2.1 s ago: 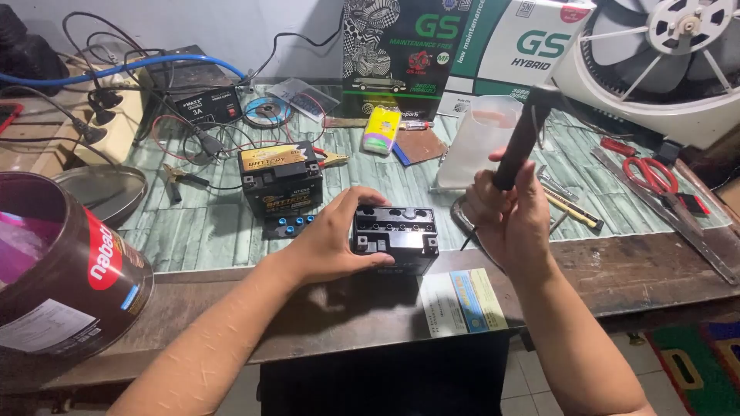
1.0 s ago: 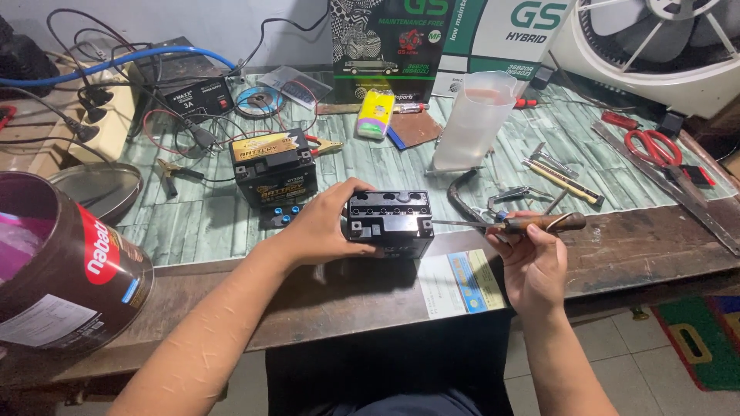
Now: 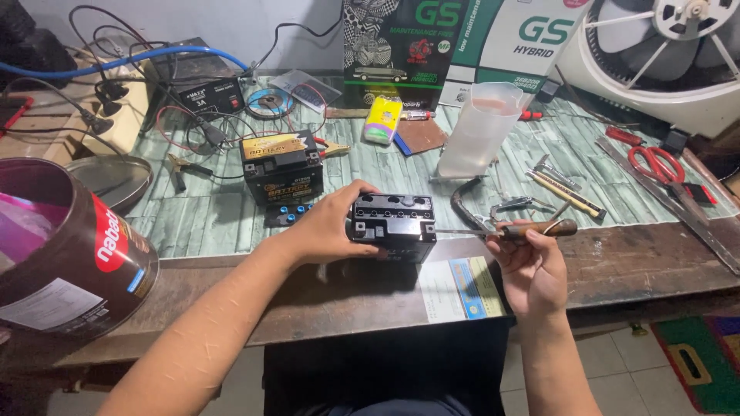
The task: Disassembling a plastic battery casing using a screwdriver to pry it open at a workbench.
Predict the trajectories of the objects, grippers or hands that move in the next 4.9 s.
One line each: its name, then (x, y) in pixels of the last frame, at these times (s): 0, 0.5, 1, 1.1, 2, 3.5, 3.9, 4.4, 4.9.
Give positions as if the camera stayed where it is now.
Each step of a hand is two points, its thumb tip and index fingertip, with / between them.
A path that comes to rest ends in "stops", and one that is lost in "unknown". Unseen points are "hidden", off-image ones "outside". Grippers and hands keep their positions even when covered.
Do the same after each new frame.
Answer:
small black battery with open cell holes: (393, 224) (397, 226) (404, 232) (406, 231) (405, 225) (395, 225) (400, 232) stops
wooden-handled screwdriver: (511, 231) (563, 262) (483, 235) (489, 238) (481, 236) (447, 268) (445, 270) (439, 262) (442, 267)
left hand: (378, 253)/(378, 198) (394, 236)/(387, 183) (411, 219)/(409, 218) (412, 217)/(413, 207) (405, 219)/(399, 218) (420, 183)/(418, 183) (426, 192)/(416, 192) (430, 187)/(429, 177) (419, 196)/(439, 179)
right hand: (531, 233)/(516, 221) (558, 269)/(555, 243) (535, 245)/(485, 224) (530, 245)/(498, 224) (508, 248)/(500, 227) (465, 316)/(476, 298) (451, 313)/(464, 304) (445, 305)/(455, 296) (446, 312)/(458, 301)

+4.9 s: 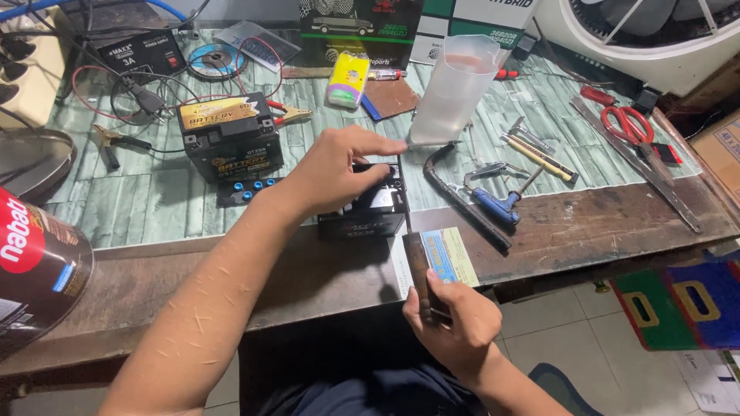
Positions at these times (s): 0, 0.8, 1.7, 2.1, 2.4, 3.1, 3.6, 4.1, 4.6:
small black battery with open cell holes: (364, 206) (370, 202) (375, 201) (366, 202) (363, 227) (363, 227) stops
wooden-handled screwdriver: (413, 243) (420, 244) (429, 243) (513, 235) (428, 272) (409, 263) (412, 269) (411, 264) (407, 256)
left hand: (386, 167)/(407, 147) (370, 168)/(403, 146) (360, 151)/(367, 116) (379, 187)/(350, 183) (380, 186)/(380, 132) (379, 185)/(412, 186) (375, 178)/(404, 188) stops
right hand: (417, 289)/(430, 278) (429, 293)/(443, 281) (443, 289)/(460, 276) (498, 272)/(522, 260) (443, 293)/(441, 268) (428, 277)/(416, 258) (432, 285)/(427, 267) (433, 277)/(422, 266) (428, 269)/(417, 261)

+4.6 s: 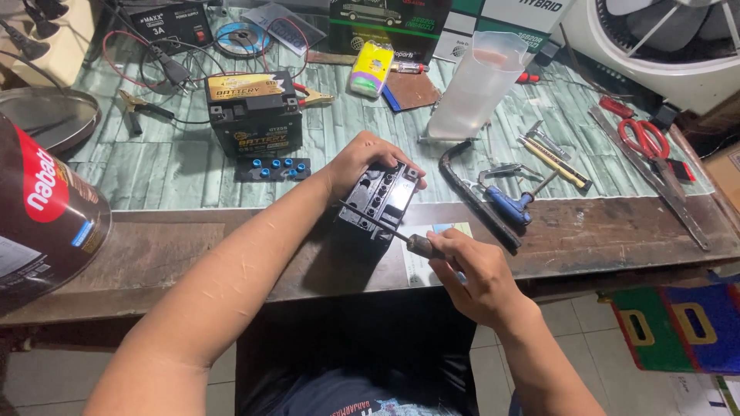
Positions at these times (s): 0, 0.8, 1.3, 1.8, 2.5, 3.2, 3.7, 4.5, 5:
small black battery with open cell holes: (376, 206) (377, 203) (374, 193) (362, 187) (363, 186) (365, 189) (366, 188) stops
wooden-handled screwdriver: (417, 244) (421, 259) (462, 238) (436, 208) (437, 205) (439, 215) (437, 208) (448, 213) (448, 206)
left hand: (395, 165)/(424, 172) (391, 156)/(413, 168) (397, 205)/(366, 160) (378, 209)/(363, 142) (375, 208)/(361, 150) (376, 212)/(365, 153) (376, 209)/(367, 151) (378, 210)/(371, 151) (377, 207)/(364, 138)
right hand: (437, 258)/(427, 249) (436, 277)/(435, 261) (472, 262)/(477, 235) (443, 225)/(438, 197) (448, 224)/(441, 209) (448, 232)/(443, 216) (446, 221)/(439, 205) (462, 230)/(456, 216) (465, 222)/(456, 209)

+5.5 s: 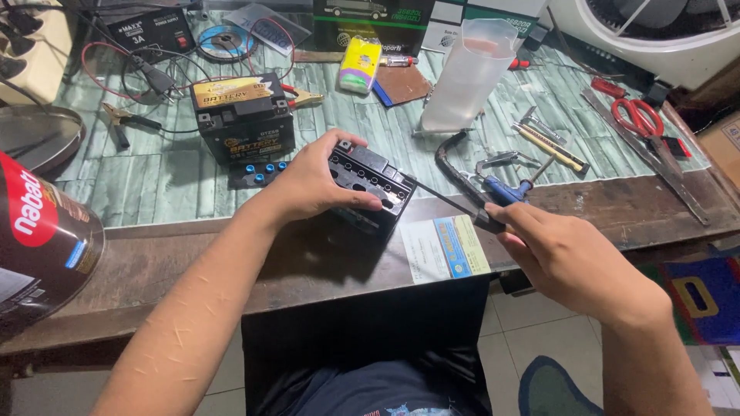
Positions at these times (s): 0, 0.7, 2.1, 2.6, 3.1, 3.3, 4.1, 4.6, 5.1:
wooden-handled screwdriver: (481, 218) (483, 219) (472, 213) (480, 209) (478, 200) (495, 211) (466, 216) (453, 217) (464, 217)
right hand: (504, 244)/(489, 211) (508, 241)/(492, 210) (488, 234)/(477, 205) (500, 219)/(484, 202) (494, 215)/(487, 198) (518, 229)/(507, 216) (482, 232)/(474, 220) (460, 235)/(458, 219) (475, 231)/(470, 218)

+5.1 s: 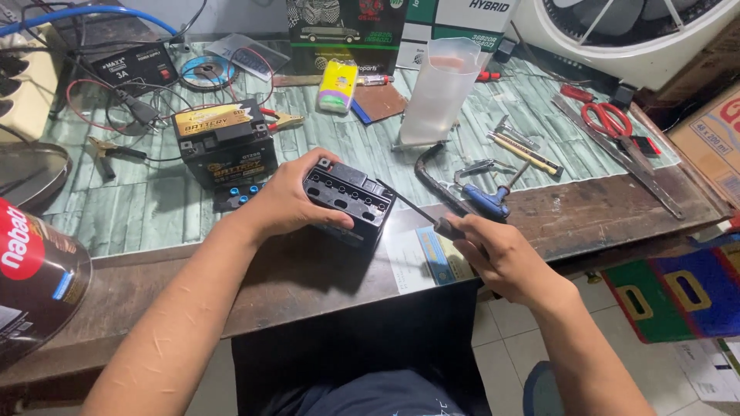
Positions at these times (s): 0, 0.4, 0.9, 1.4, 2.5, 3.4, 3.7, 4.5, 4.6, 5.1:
small black battery with open cell holes: (349, 200) (346, 206) (348, 203) (349, 202) (353, 206) (352, 206) (353, 204) (355, 206) (362, 200) (371, 198)
wooden-handled screwdriver: (445, 229) (460, 243) (496, 254) (451, 266) (404, 254) (394, 246) (405, 247) (421, 256) (427, 266) (415, 266)
left hand: (354, 233)/(347, 176) (345, 231)/(355, 157) (371, 250)/(313, 160) (339, 247)/(364, 141) (353, 259)/(369, 153) (353, 255)/(369, 153) (353, 254)/(370, 153) (366, 252)/(367, 155) (381, 243)/(367, 155) (397, 235)/(355, 157)
right hand: (456, 242)/(451, 230) (481, 257)/(474, 246) (504, 270)/(496, 250) (469, 300)/(462, 260) (411, 267)/(395, 234) (403, 261)/(388, 228) (414, 262)/(399, 231) (431, 277)/(419, 242) (431, 287)/(423, 260) (423, 288)/(415, 258)

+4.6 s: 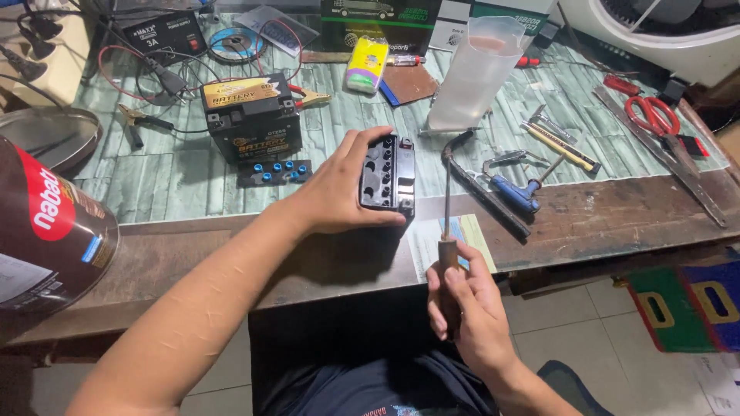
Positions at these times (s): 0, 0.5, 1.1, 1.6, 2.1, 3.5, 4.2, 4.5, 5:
small black battery with open cell holes: (385, 178) (394, 176) (397, 176) (397, 177) (399, 186) stops
wooden-handled screwdriver: (447, 250) (435, 249) (455, 277) (445, 263) (471, 275) (450, 217) (452, 211) (448, 203) (444, 206)
left hand: (402, 223)/(393, 131) (418, 215)/(380, 132) (417, 214)/(382, 139) (418, 213)/(384, 138) (410, 218)/(409, 148) (408, 213)/(405, 132) (413, 213)/(400, 136) (411, 213)/(403, 136) (409, 215)/(404, 141)
right hand: (450, 271)/(443, 243) (442, 271)/(436, 241) (462, 302)/(451, 270) (444, 285)/(439, 255) (464, 293)/(475, 251) (465, 250)/(444, 214) (499, 270)/(456, 214) (480, 254)/(452, 203) (501, 267)/(450, 209)

